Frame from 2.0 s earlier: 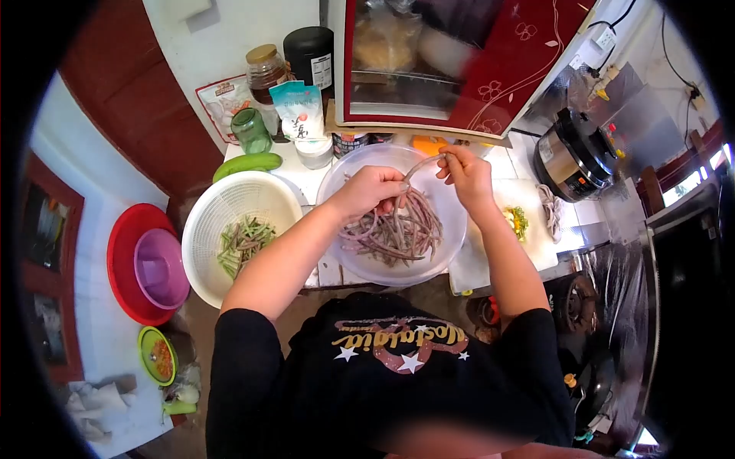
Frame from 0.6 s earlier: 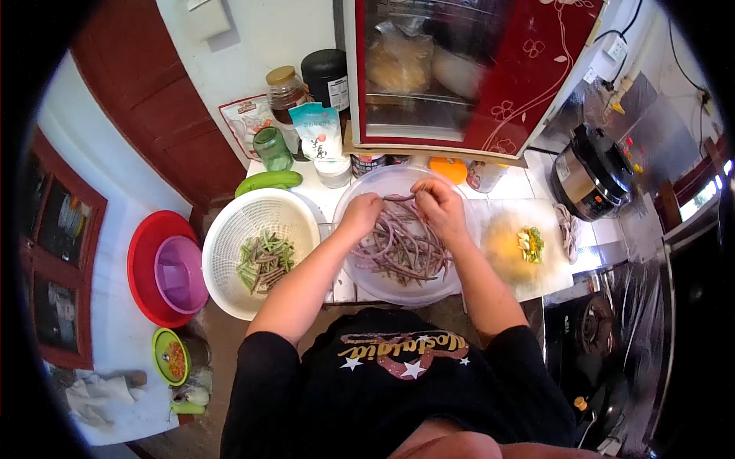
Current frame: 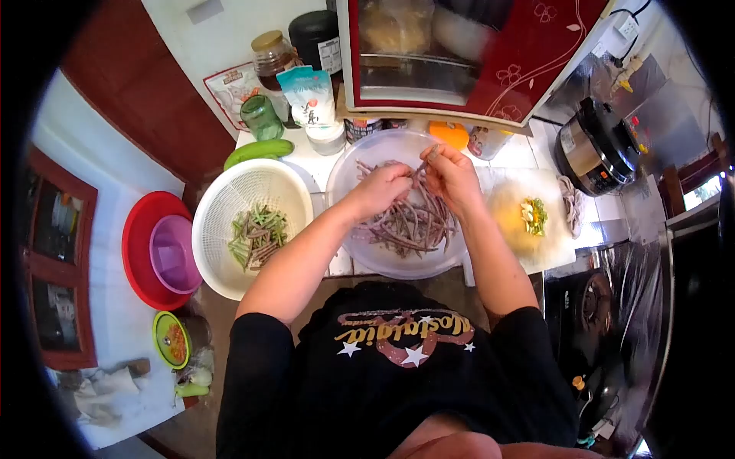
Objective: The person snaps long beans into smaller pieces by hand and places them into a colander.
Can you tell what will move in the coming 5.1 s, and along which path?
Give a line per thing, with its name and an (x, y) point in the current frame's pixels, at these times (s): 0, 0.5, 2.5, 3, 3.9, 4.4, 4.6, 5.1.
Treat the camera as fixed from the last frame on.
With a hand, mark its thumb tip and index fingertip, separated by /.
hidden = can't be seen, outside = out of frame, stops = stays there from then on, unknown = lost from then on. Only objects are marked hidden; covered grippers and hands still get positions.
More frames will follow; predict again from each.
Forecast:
purple long bean: (418, 172) (389, 184) hidden hidden hidden hidden hidden hidden
purple long bean: hidden hidden (382, 177) (426, 183) (424, 189) (426, 185) (415, 184) hidden
left hand: (411, 183)/(417, 184) (397, 160)/(406, 171) (379, 202)/(391, 197) (391, 207)/(389, 217) (393, 170)/(397, 178) (404, 181)/(406, 190) (410, 161)/(413, 169) (385, 171)/(384, 179)
right hand: (432, 154)/(428, 158) (405, 171)/(409, 171) (420, 219)/(420, 214) (452, 147)/(430, 153) (461, 164)/(453, 165) (446, 170)/(442, 162) (432, 168)/(427, 166) (426, 169)/(430, 170)

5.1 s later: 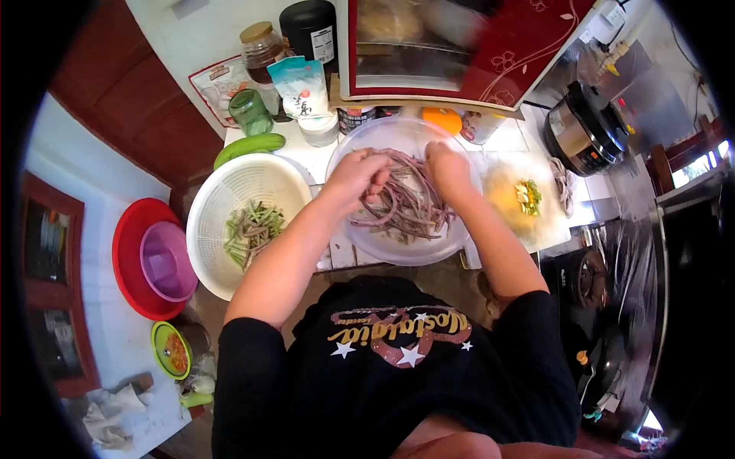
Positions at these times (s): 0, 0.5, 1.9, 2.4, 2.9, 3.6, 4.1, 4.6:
purple long bean: hidden hidden (401, 208) (385, 173) (392, 159) hidden hidden hidden
purple long bean: hidden hidden hidden hidden hidden hidden (377, 181) (407, 161)
bunch of snapped bean pieces: (377, 174) (340, 161) (338, 153) (349, 155) (378, 161) (266, 241) hidden hidden
left hand: (389, 158)/(388, 166) (355, 163)/(354, 163) (355, 146)/(354, 142) (364, 160)/(363, 158) (393, 168)/(390, 171) (267, 244)/(267, 230) (359, 164)/(372, 157) (371, 114)/(365, 113)
right hand: (427, 155)/(430, 156) (410, 191)/(413, 190) (413, 187)/(405, 186) (407, 174)/(401, 167) (400, 165)/(401, 163) (375, 207)/(377, 204) (399, 210)/(398, 197) (408, 168)/(408, 169)

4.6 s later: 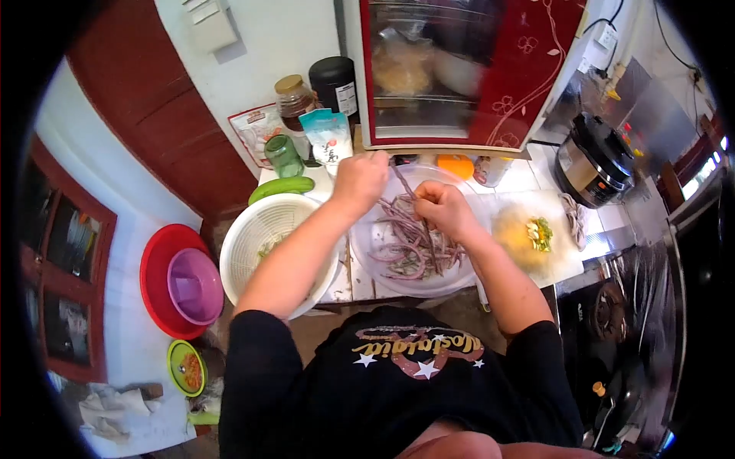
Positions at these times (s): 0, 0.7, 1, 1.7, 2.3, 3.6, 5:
purple long bean: (416, 202) (449, 230) (429, 198) (437, 204) (436, 204) hidden hidden
left hand: (385, 162)/(381, 161) (412, 211)/(419, 205) (390, 192)/(385, 193) (412, 217)/(415, 224) (424, 212)/(427, 218) (380, 184)/(379, 187) (394, 196)/(392, 199)
right hand: (416, 207)/(416, 208) (434, 210)/(426, 214) (453, 208)/(449, 208) (466, 188)/(462, 189) (452, 196)/(446, 195) (419, 227)/(418, 221) (389, 220)/(387, 229)

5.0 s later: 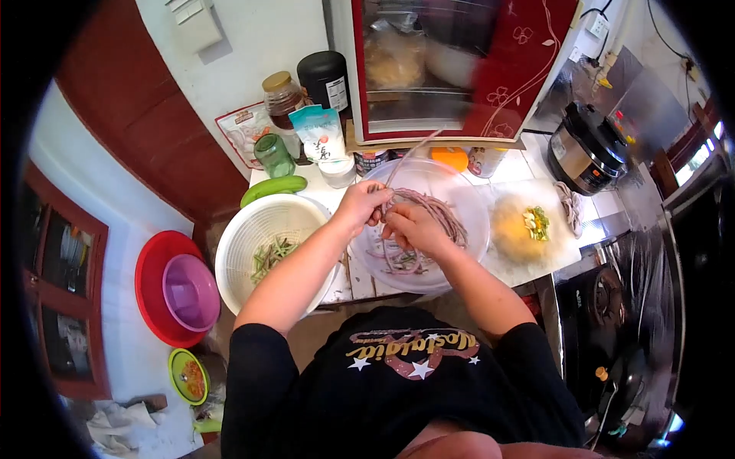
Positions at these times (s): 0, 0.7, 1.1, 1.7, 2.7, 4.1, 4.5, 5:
purple long bean: (397, 168) (438, 188) (438, 194) (457, 202) (439, 201) (390, 198) hidden hidden
bunch of snapped bean pieces: hidden hidden hidden hidden hidden (379, 195) (289, 278) hidden
left hand: (392, 192)/(389, 195) (423, 216)/(430, 211) (410, 223)/(413, 221) (436, 203)/(442, 209) (437, 197)/(438, 203) (390, 199)/(388, 202) (300, 255)/(299, 245) (386, 237)/(391, 241)
right hand: (388, 217)/(386, 226) (438, 220)/(439, 212) (467, 180)/(458, 175) (476, 191)/(467, 189) (460, 189)/(459, 185) (400, 202)/(402, 201) (394, 248)/(398, 243) (410, 203)/(415, 208)

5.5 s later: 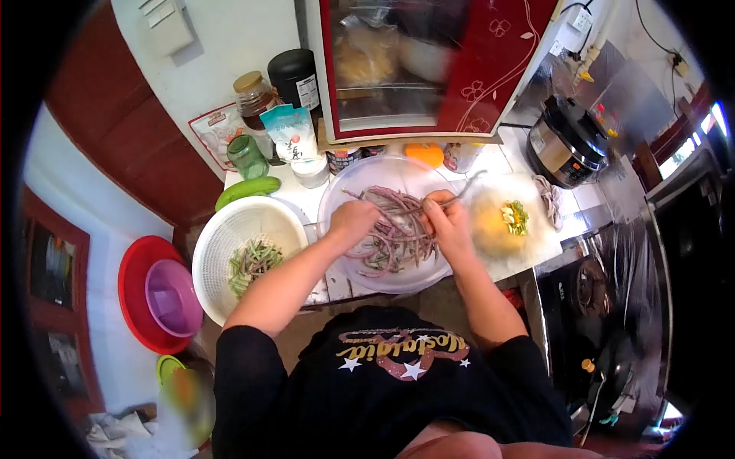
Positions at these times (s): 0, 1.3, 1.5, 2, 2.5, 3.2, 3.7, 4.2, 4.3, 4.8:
purple long bean: (425, 207) (443, 183) (438, 189) (422, 191) (412, 199) (392, 194) hidden hidden hidden hidden
purple long bean: hidden hidden hidden hidden hidden hidden hidden (340, 205) (345, 186) (421, 195)
left hand: (374, 211)/(372, 217) (414, 199)/(417, 208) (414, 207)/(412, 209) (415, 195)/(416, 202) (405, 211)/(411, 212) (395, 198)/(395, 204) (299, 204)/(300, 204) (327, 221)/(341, 237) (359, 207)/(376, 221) (424, 242)/(422, 246)
right hand: (428, 202)/(426, 205) (437, 189)/(429, 193) (453, 180)/(444, 182) (431, 185)/(425, 187) (433, 187)/(424, 190) (400, 191)/(400, 189) (388, 225)/(388, 221) (371, 207)/(364, 195) (379, 218)/(367, 207) (432, 186)/(420, 190)

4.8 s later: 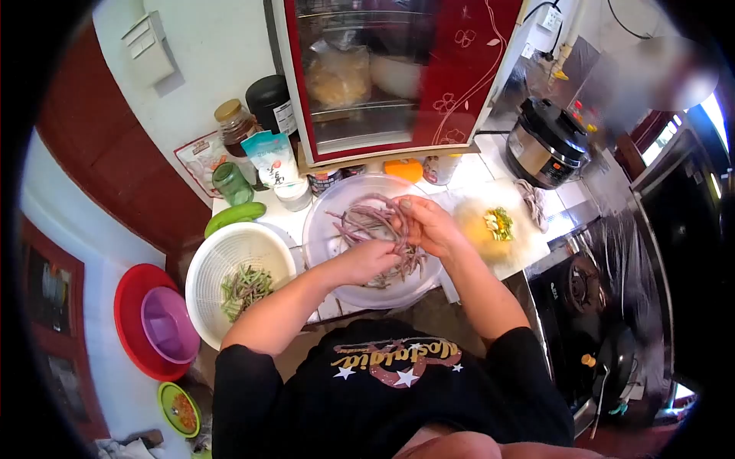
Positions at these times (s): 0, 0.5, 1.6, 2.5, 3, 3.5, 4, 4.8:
purple long bean: (397, 211) (404, 188) (352, 191) (381, 199) (397, 197) (357, 182) (342, 198) (365, 214)
left hand: (404, 257)/(402, 260) (359, 229)/(358, 239) (374, 214)/(370, 222) (358, 230)/(351, 239) (346, 198)/(346, 206) (371, 198)/(363, 208) (340, 228)/(342, 228) (350, 221)/(352, 230)
right hand: (407, 202)/(396, 207) (400, 204)/(398, 199) (377, 238)/(376, 248) (380, 194)/(371, 199) (401, 188)/(395, 191) (364, 231)/(363, 238) (387, 229)/(387, 232) (384, 203)/(387, 209)

